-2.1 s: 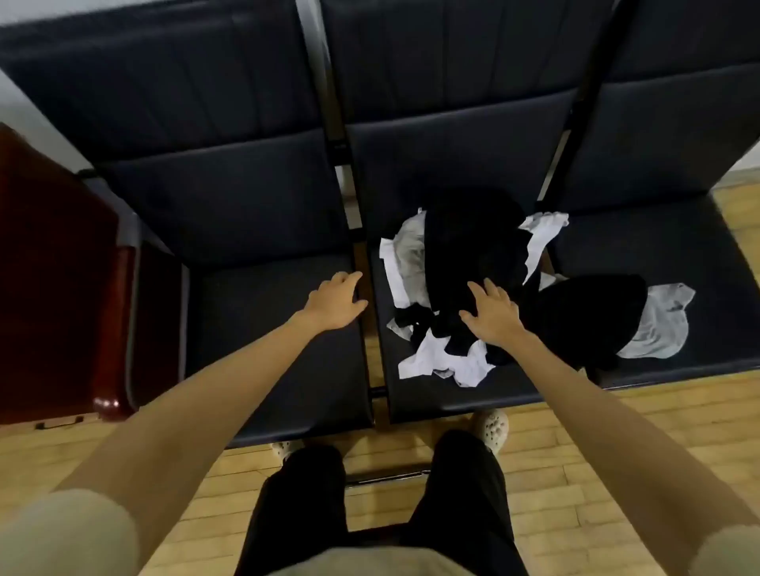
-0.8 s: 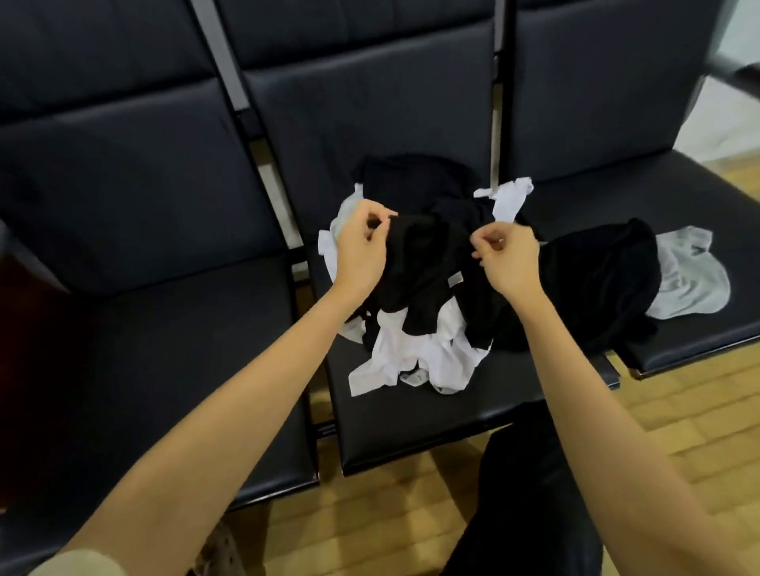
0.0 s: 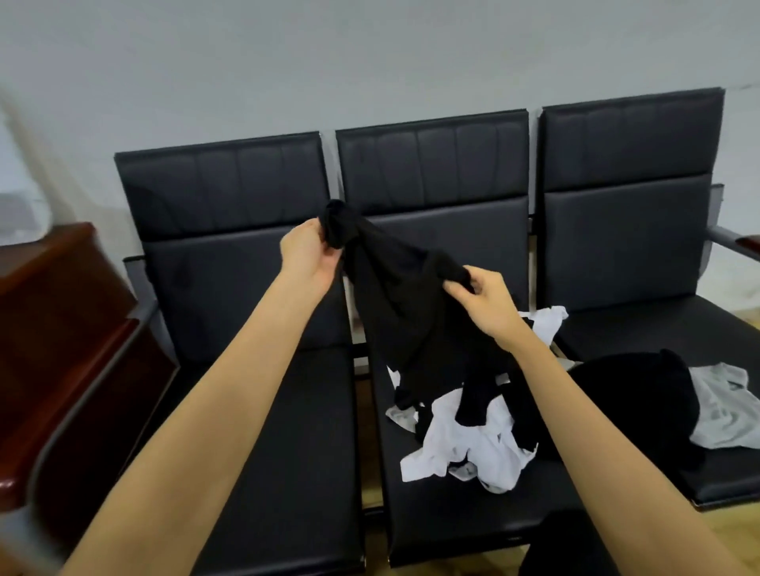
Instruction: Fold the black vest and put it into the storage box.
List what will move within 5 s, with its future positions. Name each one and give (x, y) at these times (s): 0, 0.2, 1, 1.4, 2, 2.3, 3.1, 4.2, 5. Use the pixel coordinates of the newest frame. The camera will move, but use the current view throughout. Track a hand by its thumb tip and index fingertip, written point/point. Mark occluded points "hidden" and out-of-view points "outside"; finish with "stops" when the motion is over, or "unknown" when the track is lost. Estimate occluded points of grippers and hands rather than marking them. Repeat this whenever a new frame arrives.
black vest: (416, 315) (376, 322) (188, 364) (196, 354) (213, 366) (201, 419) (224, 465) (163, 487) (152, 451)
left hand: (331, 232)/(323, 222) (260, 203)/(274, 214) (71, 287)/(82, 280) (57, 255)/(60, 249) (94, 251)/(123, 243) (90, 294)/(115, 281) (203, 417)/(203, 397) (173, 321)/(180, 297) (103, 295)/(96, 249)
right hand: (443, 283)/(443, 288) (386, 260)/(374, 259) (267, 312)/(301, 333) (309, 307)/(326, 329) (316, 328)/(320, 330) (307, 422)/(305, 412) (270, 400)/(272, 401) (255, 380)/(246, 377) (261, 344)/(274, 352)

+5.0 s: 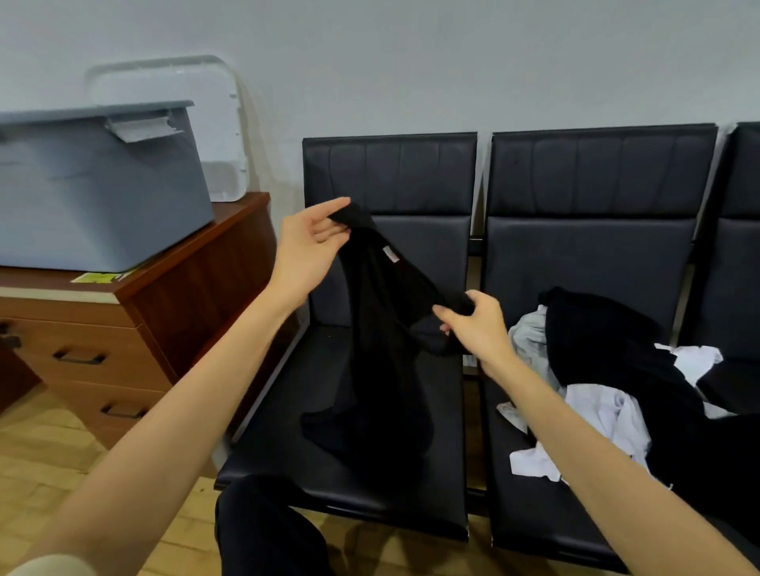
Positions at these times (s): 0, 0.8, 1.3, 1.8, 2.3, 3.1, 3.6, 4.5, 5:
black vest: (382, 356) (383, 373) (386, 391) (380, 371) (385, 404) (388, 424) (389, 436) (380, 428) (374, 426)
left hand: (347, 237)/(346, 203) (269, 202)/(286, 208) (221, 55)/(255, 75) (300, 202)/(308, 218) (341, 307)/(340, 310) (338, 336)/(338, 332) (315, 390)/(305, 394) (294, 393)/(282, 394) (280, 434)/(273, 441)
right hand: (436, 304)/(447, 313) (487, 238)/(483, 229) (478, 95)/(485, 103) (438, 217)/(437, 228) (422, 311)/(425, 314) (446, 341)/(446, 336) (453, 390)/(465, 396) (459, 419)/(478, 410) (437, 490)/(430, 449)

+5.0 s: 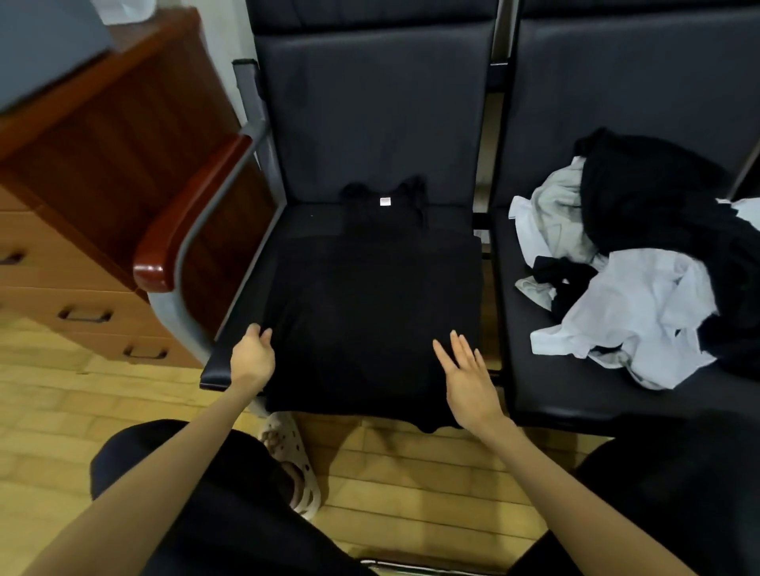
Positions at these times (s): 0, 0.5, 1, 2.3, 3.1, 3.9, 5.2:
black vest: (374, 315) (366, 318) (367, 316) (373, 274) (363, 321) (358, 330) (361, 287)
left hand: (265, 331)/(259, 338) (229, 349)/(217, 355) (303, 260)/(298, 244) (328, 130)/(329, 128) (308, 306)/(309, 300) (243, 374)/(213, 387) (243, 262)/(239, 261)
right hand: (449, 375)/(441, 335) (425, 368)/(440, 336) (417, 275)/(422, 254) (431, 138)/(433, 134) (405, 308)/(407, 303) (490, 400)/(499, 386) (488, 245)/(487, 242)

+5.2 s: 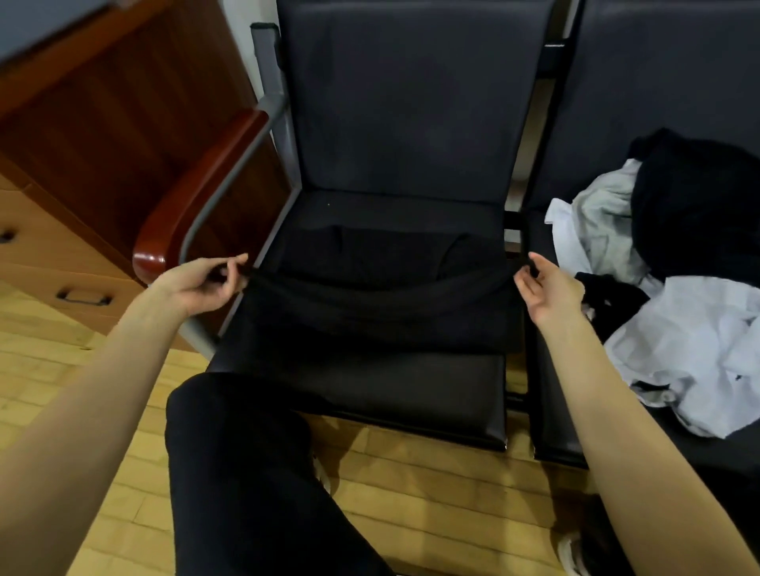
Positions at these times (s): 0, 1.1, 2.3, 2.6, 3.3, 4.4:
black vest: (382, 297) (392, 286) (385, 273) (361, 268) (348, 276) (361, 298)
left hand: (253, 262)/(249, 259) (346, 252)/(352, 246) (494, 306)/(494, 302) (402, 286)/(400, 287) (420, 314)/(412, 291) (315, 295)/(300, 294)
right hand: (528, 259)/(527, 257) (450, 253)/(449, 249) (494, 221)/(496, 219) (433, 205)/(425, 201) (420, 236)/(424, 225) (373, 237)/(392, 234)

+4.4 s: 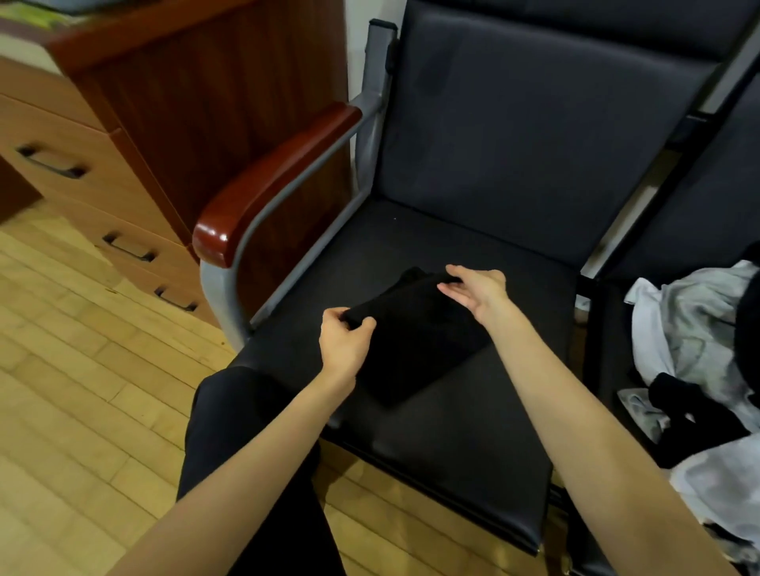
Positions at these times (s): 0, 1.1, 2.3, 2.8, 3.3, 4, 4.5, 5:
black vest: (413, 333) (410, 323) outside hidden outside outside outside outside
left hand: (368, 317)/(351, 311) (369, 301)/(349, 304) outside unknown
right hand: (443, 271)/(461, 271) (426, 275)/(451, 281) outside unknown

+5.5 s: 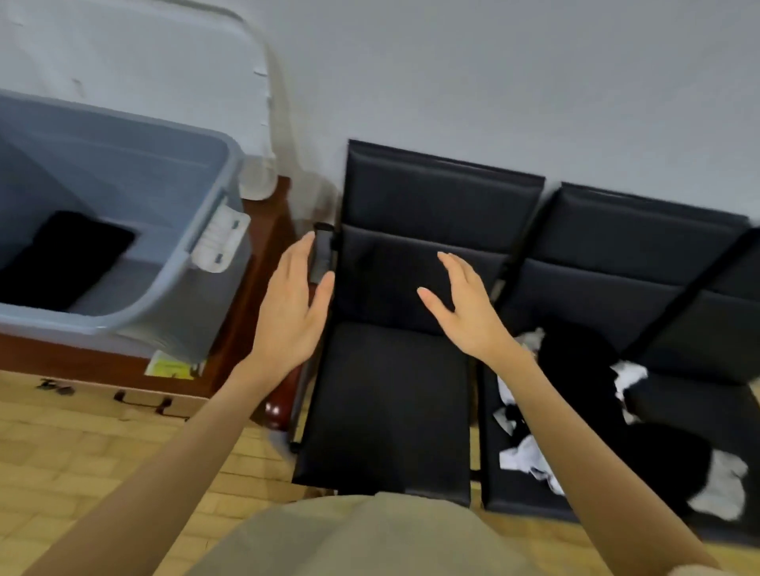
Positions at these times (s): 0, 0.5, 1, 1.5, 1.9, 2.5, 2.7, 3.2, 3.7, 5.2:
black vest: (582, 374) (582, 374) (582, 374) (582, 374) (582, 374) (577, 384) (582, 394) (587, 397) (472, 434) (429, 467)
left hand: (329, 271)/(309, 230) (404, 356)/(395, 319) (521, 366)/(512, 334) (546, 416)/(536, 384) (542, 410)/(546, 404) (546, 407)/(551, 412) (539, 396)/(545, 398) (534, 380)/(541, 383) (423, 384)/(429, 382) (446, 445)/(445, 452)
right hand: (423, 289)/(442, 252) (481, 397)/(511, 362) (556, 432)/(573, 404) (578, 434)/(582, 410) (570, 425)/(579, 409) (598, 440)/(596, 424) (624, 443)/(624, 433) (668, 430)/(660, 423) (553, 456)/(541, 443) (462, 424)/(444, 427)

